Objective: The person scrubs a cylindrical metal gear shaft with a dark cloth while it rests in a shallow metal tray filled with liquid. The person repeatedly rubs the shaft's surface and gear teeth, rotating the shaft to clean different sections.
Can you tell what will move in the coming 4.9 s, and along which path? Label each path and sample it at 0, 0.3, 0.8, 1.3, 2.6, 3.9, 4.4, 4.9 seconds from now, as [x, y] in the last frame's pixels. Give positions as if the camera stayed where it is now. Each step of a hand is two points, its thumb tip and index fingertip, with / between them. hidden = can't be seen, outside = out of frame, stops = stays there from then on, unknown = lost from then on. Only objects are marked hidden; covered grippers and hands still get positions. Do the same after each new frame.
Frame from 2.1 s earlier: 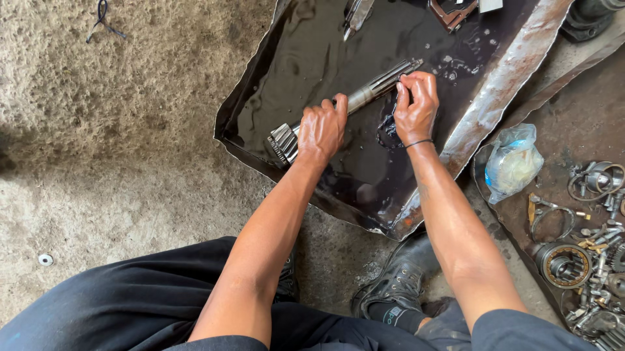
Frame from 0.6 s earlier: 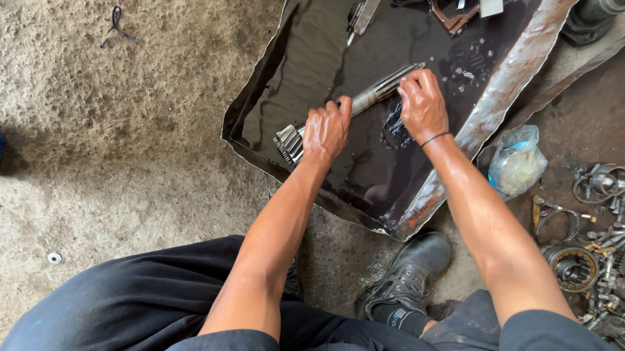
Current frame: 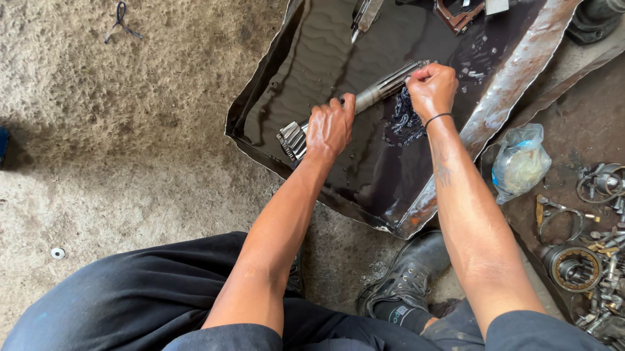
dark stringy cloth: [405, 115] [429, 112] [401, 114] [426, 113] [392, 115] [389, 117] [425, 114] [388, 118]
right hand: [410, 77]/[414, 76] [391, 90]/[395, 92] [418, 77]/[419, 75] [400, 88]/[399, 89] [418, 76]/[416, 77] [415, 74]/[412, 75] [395, 83]/[392, 86] [413, 73]/[413, 74]

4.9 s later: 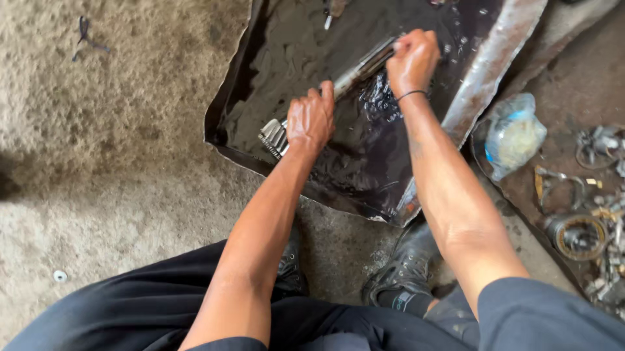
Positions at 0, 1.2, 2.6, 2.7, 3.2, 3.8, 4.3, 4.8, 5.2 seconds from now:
dark stringy cloth: [378, 96] [413, 83] [377, 104] [390, 100] [386, 99] [380, 104] [380, 95] [388, 89] [396, 85]
left hand: [323, 113]/[322, 89] [324, 102]/[322, 85] [342, 103]/[324, 85] [341, 102]/[326, 85] [341, 108]/[333, 88] [337, 111]/[333, 85] [335, 105]/[331, 82] stops
right hand: [400, 46]/[399, 47] [375, 67]/[374, 64] [395, 82]/[397, 80] [411, 80]/[413, 78] [395, 69]/[398, 63] [391, 63]/[388, 58] [388, 64]/[383, 56] [398, 54]/[393, 48] [417, 41]/[420, 40]

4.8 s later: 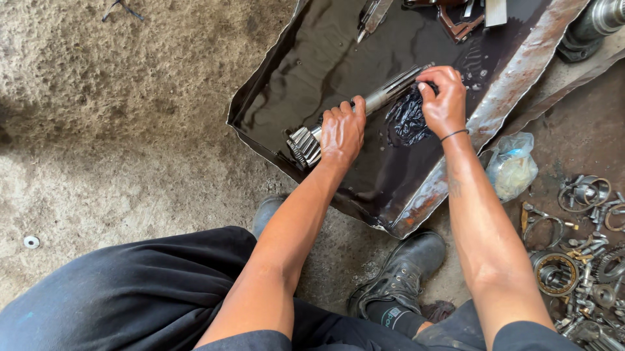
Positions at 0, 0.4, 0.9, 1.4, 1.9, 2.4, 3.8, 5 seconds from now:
dark stringy cloth: [407, 117] [414, 114] [398, 128] [399, 121] [397, 125] stops
right hand: [423, 86]/[421, 80] [442, 78]/[444, 78] [420, 103]/[424, 94] [430, 78]/[428, 80] [414, 98]/[420, 83] [416, 92]/[415, 83] [413, 85]/[420, 85] [426, 80]/[422, 86]

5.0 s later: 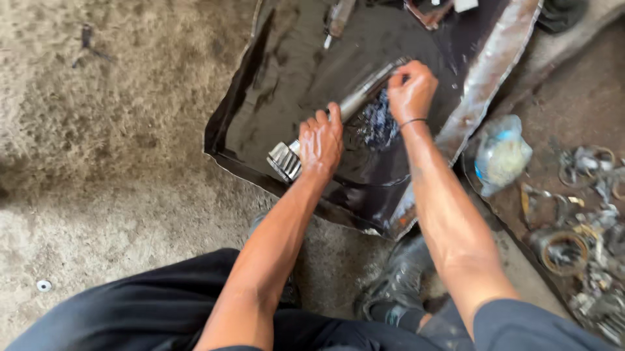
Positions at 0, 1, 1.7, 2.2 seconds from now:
right hand: [399, 72]/[397, 78] [388, 72]/[387, 76] [382, 88]/[381, 90] [388, 73]/[387, 77]

